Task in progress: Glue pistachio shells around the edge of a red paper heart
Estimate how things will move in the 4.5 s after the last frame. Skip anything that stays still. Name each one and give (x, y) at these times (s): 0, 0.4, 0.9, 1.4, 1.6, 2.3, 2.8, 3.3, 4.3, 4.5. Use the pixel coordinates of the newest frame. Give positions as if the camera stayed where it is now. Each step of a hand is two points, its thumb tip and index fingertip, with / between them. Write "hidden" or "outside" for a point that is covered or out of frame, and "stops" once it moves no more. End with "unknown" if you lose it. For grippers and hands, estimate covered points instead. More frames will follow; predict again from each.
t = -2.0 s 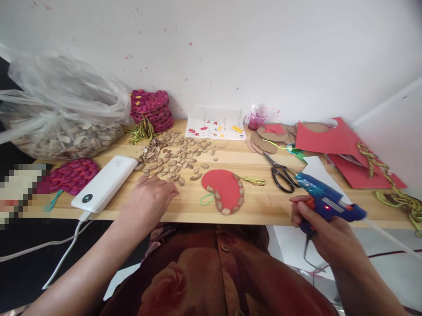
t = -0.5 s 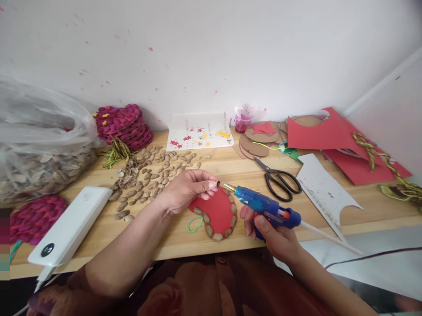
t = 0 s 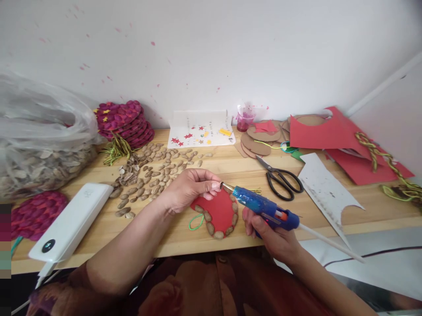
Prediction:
blue hot glue gun: (264, 207) (263, 208) (263, 208) (263, 208) (263, 207) (263, 206) (261, 209) (262, 210) (267, 200) (267, 198)
left hand: (224, 185)/(219, 184) (224, 186)/(219, 184) (225, 185)/(218, 184) (224, 185)/(218, 185) (224, 186)/(218, 184) (223, 184)/(217, 183) (221, 182)/(216, 181) (221, 183)/(216, 181) (215, 181)/(216, 183) (213, 181)/(217, 187)
right hand: (252, 217)/(251, 231) (250, 218)/(250, 229) (250, 217)/(248, 225) (250, 216)/(247, 225) (249, 217)/(247, 226) (249, 215)/(247, 224) (246, 220)/(246, 226) (246, 219)/(247, 227) (254, 206)/(248, 207) (256, 204)/(249, 206)

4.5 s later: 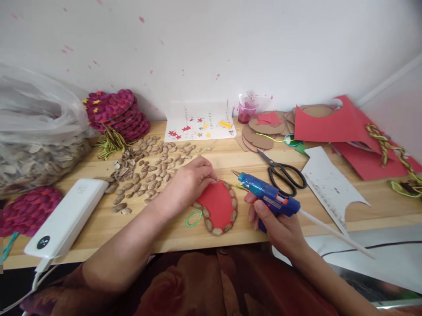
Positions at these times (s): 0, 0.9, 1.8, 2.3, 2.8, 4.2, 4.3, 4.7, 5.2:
pistachio shell: (216, 180) hidden (220, 179) (220, 180) (220, 180) (210, 185) stops
left hand: (211, 176)/(215, 182) (214, 180)/(216, 185) (214, 178)/(218, 179) (216, 178)/(219, 181) (215, 177)/(219, 182) (210, 195)/(220, 180) (200, 190)/(210, 177) (162, 177)/(169, 178) (169, 176)/(172, 179)
right hand: (256, 201)/(249, 203) (257, 195)/(247, 197) (260, 196)/(250, 196) (256, 195)/(246, 194) (253, 196)/(243, 194) (252, 195)/(247, 197) (253, 194)/(248, 197) (253, 193)/(248, 198) (256, 200)/(249, 202)

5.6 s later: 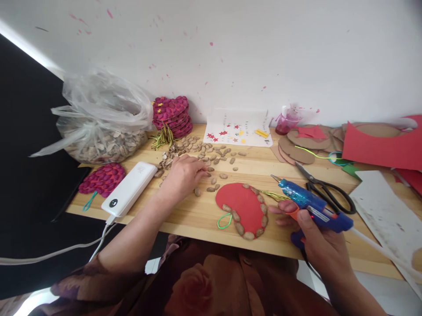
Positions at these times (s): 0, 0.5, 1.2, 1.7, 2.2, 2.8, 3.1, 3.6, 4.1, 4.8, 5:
blue hot glue gun: (313, 205) (310, 205) (318, 224) (310, 224) (309, 223) (309, 223) (307, 222) (306, 226) (303, 226) (303, 225) (299, 222)
left hand: (204, 171)/(205, 173) (206, 172)/(206, 176) (264, 193)/(254, 194) (269, 196)/(257, 195) (268, 197)/(257, 195) (266, 196)/(256, 196) (266, 196)/(255, 196) (260, 190)/(252, 191) stops
right hand: (296, 208)/(287, 207) (298, 211)/(286, 210) (308, 236)/(289, 233) (298, 234)/(286, 234) (296, 232)/(287, 240) (295, 231)/(287, 240) (294, 229)/(286, 239) (293, 233)/(285, 239) (290, 234)/(287, 244) (287, 233)/(285, 240) (285, 231)/(283, 239)

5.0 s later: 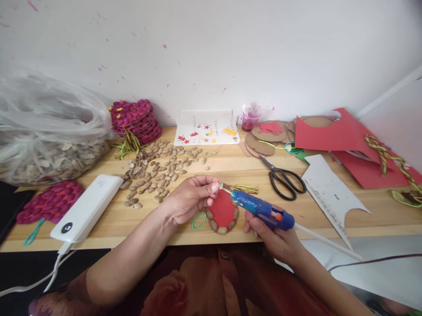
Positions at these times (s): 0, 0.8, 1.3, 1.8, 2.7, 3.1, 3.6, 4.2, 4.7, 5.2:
blue hot glue gun: (261, 208) (262, 198) (261, 197) (261, 197) (260, 196) (259, 196) (260, 195) (262, 195) (263, 194) (259, 195)
pistachio shell: (220, 186) (210, 182) (211, 182) (210, 181) (210, 182) (211, 182) hidden hidden hidden hidden
left hand: (223, 187)/(218, 186) (207, 181)/(210, 185) (207, 181)/(209, 185) (203, 180)/(211, 177) (207, 181)/(212, 183) (207, 180)/(211, 185) (199, 189)/(213, 181) (205, 194)/(213, 184) stops
right hand: (251, 219)/(249, 226) (255, 206)/(244, 206) (254, 205)/(243, 202) (253, 204)/(242, 202) (254, 203)/(242, 203) (253, 203)/(241, 201) (254, 203)/(242, 202) (252, 202)/(247, 206) (252, 200)/(247, 206) (250, 198)/(250, 216)

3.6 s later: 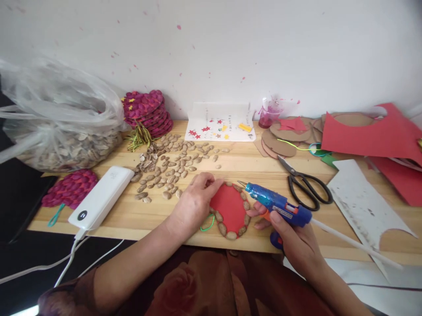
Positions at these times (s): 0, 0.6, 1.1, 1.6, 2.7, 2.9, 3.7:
left hand: (210, 189)/(224, 182) (215, 195)/(224, 185) (217, 193)/(223, 185) (217, 192)/(224, 186) (209, 197)/(214, 181) (208, 193)/(217, 180) (228, 241)/(228, 185)
right hand: (270, 212)/(256, 209) (268, 210)/(260, 213) (268, 207)/(260, 212) (266, 207)/(264, 225) (271, 209)/(262, 211) stops

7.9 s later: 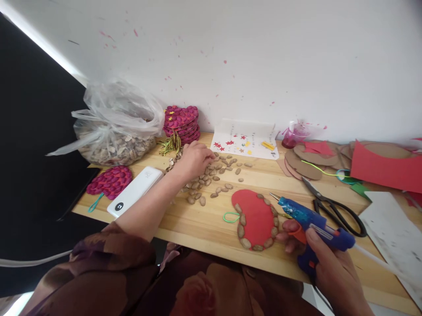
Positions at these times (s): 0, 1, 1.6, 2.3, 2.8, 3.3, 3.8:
pistachio shell: hidden hidden (195, 160) (216, 173) (221, 207) hidden hidden
left hand: (210, 159)/(212, 161) (189, 158)/(191, 159) (192, 160)/(194, 161) (212, 172)/(212, 174) (215, 203)/(217, 202) (220, 206)/(220, 208) (222, 207)/(221, 211)

